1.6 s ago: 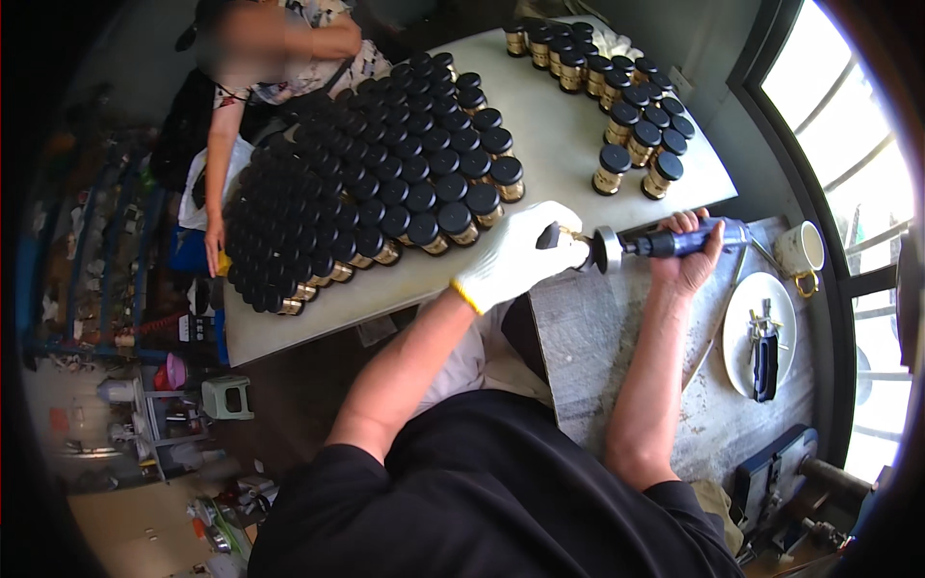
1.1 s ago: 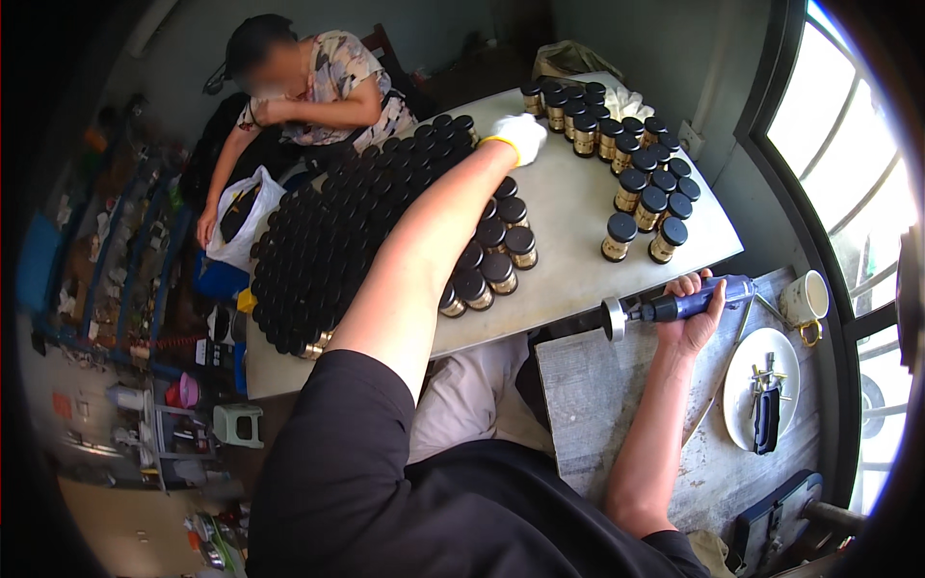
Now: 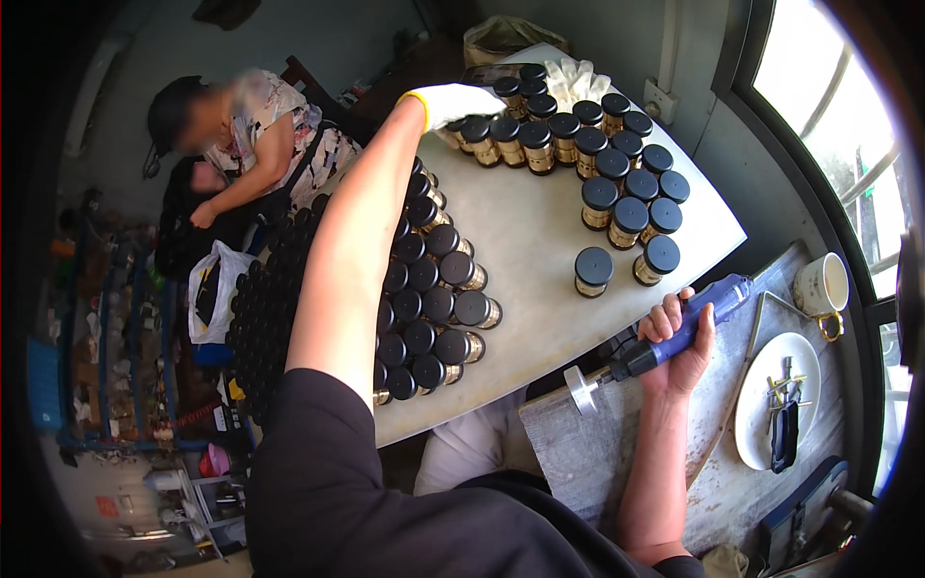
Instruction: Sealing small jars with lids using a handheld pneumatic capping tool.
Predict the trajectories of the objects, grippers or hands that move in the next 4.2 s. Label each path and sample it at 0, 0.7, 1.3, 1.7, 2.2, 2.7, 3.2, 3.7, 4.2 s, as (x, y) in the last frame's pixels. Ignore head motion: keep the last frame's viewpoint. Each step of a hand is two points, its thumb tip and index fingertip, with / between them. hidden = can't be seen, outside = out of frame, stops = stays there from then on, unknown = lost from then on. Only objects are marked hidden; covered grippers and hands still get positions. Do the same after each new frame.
blue pneumatic capping tool: (658, 347) (661, 327) (674, 318) stops
gold jar with black lids: hidden (514, 250) (560, 282) (551, 359) (578, 384) (542, 396) (556, 398) (550, 380) (534, 316)
gold jar with black lids: hidden (558, 237) (568, 266) stops
left hand: (500, 110)/(504, 112) (560, 200)/(533, 198) (588, 299)/(556, 268) (575, 377)/(570, 350) (586, 395)/(564, 371) (573, 404)/(555, 372) (578, 401)/(561, 367) (571, 374)/(551, 337) (568, 360)/(561, 333)
right hand: (712, 305)/(689, 295) (712, 288)/(688, 279) (728, 286)/(706, 275) (737, 288)/(715, 278) stops

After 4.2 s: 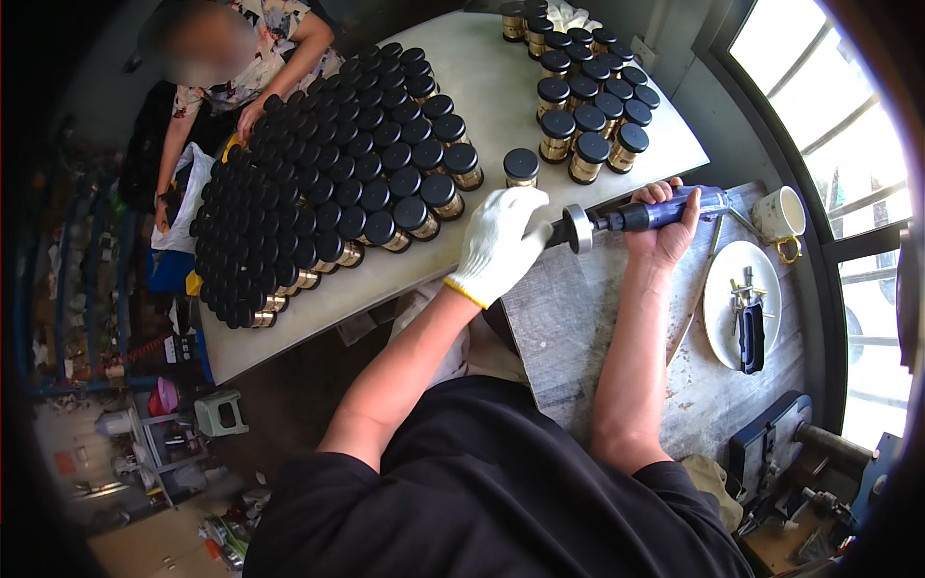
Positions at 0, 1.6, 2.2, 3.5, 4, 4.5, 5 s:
gold jar with black lids: (520, 171) (496, 109) (496, 109) (467, 81) (456, 70) (442, 58) (442, 58)
gold jar with black lids: (556, 134) (547, 235) (538, 242) hidden hidden hidden hidden
gold jar with black lids: (552, 97) (552, 97) (552, 97) (552, 97) (552, 97) (548, 161) (538, 216)
left hand: (545, 225)/(541, 198) (561, 258)/(545, 232) (550, 259)/(542, 222) (473, 82)/(477, 71) (478, 50)/(459, 38) (568, 150)/(562, 140) (553, 236)/(541, 217)

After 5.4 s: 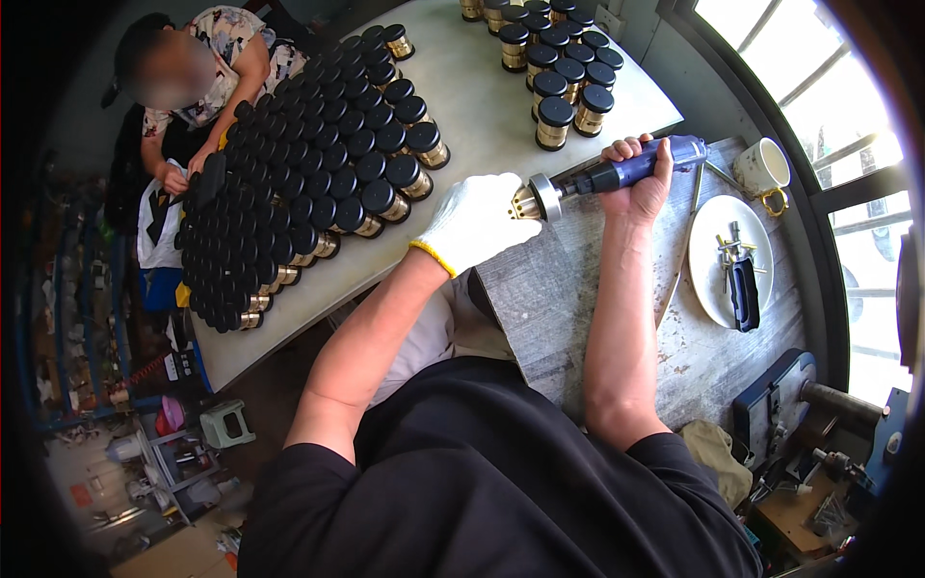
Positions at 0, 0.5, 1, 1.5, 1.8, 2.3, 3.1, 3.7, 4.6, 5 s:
gold jar with black lids: (526, 204) (494, 198) (515, 206) (511, 185) hidden hidden hidden hidden hidden hidden
gold jar with black lids: hidden hidden hidden hidden hidden hidden (479, 135) (495, 184) (522, 203) (500, 209)
left hand: (535, 226)/(511, 204) (525, 221)/(509, 187) (528, 222)/(515, 188) (517, 187)/(513, 166) (476, 78)/(481, 74) (521, 24)/(523, 28) (538, 96)/(518, 100) (516, 196)/(493, 169) (533, 225)/(517, 195) (514, 224)/(504, 193)

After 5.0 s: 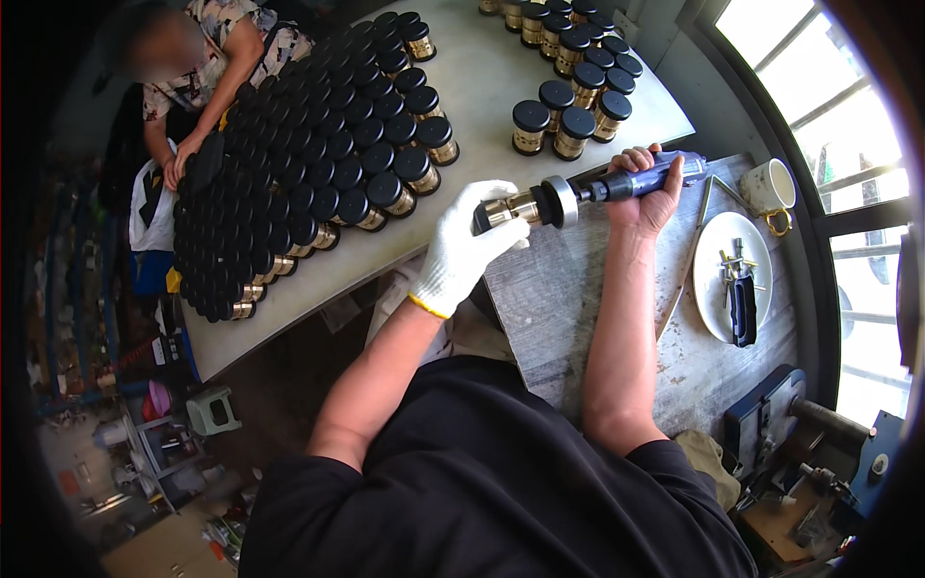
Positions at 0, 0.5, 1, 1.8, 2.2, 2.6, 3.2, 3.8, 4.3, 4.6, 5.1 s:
gold jar with black lids: (512, 212) (516, 212) (498, 160) (451, 69) (451, 69) (451, 69) (451, 69) (451, 69) hidden hidden hidden
gold jar with black lids: (530, 126) (530, 126) (530, 126) (512, 138) (537, 205) (538, 207) (523, 207) (508, 155) (453, 93) (429, 69) (429, 69)
left hand: (522, 228)/(514, 195) (531, 227)/(521, 193) (517, 173)/(500, 134) (539, 152)/(516, 134) (544, 227)/(527, 205) (545, 232)/(531, 204) (536, 224)/(525, 189) (526, 176)/(520, 154) (467, 73)/(462, 76) (527, 116)/(531, 85) (553, 134)/(545, 95)

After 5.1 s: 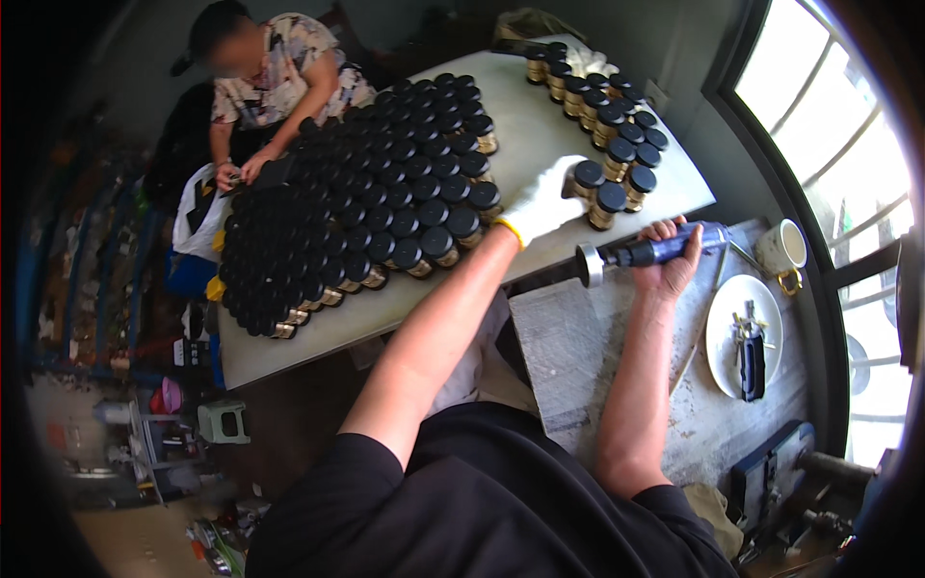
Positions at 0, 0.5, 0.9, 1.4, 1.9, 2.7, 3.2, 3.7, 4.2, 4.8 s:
gold jar with black lids: (584, 182) (549, 247) (569, 271) (562, 266) (554, 279) (549, 271) (556, 271) (557, 220) (501, 152) (501, 152)
gold jar with black lids: (607, 205) (607, 205) (607, 205) (607, 205) (607, 205) (607, 205) (607, 205) (607, 205) (609, 205) (570, 266)
left hand: (588, 203)/(584, 166) (562, 271)/(554, 253) (573, 292)/(555, 275) (577, 290)/(565, 260) (561, 291)/(558, 261) (560, 282)/(556, 258) (568, 286)/(564, 257) (561, 226)/(559, 218) (617, 230)/(612, 194) (577, 288)/(562, 271)

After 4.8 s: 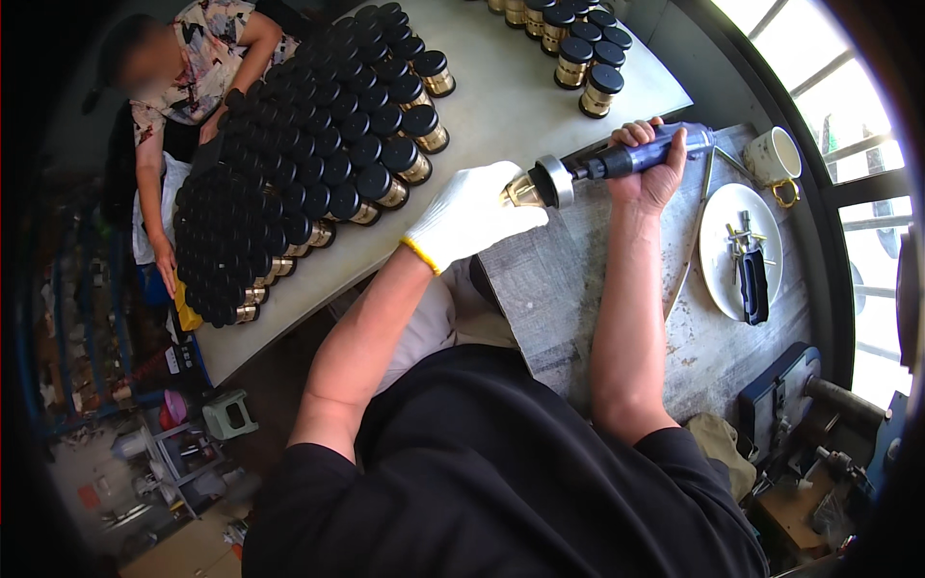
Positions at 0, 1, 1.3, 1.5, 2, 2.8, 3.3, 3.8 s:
gold jar with black lids: (572, 62) (572, 62) (572, 62) (572, 62) (572, 62) (503, 149) (529, 191) (501, 188)
left hand: (542, 212)/(523, 194) (532, 215)/(515, 178) (534, 208)/(520, 169) (536, 207)/(527, 173) (482, 98)/(475, 104) (521, 155)/(515, 155) (540, 216)/(520, 193) (517, 200)/(503, 168)

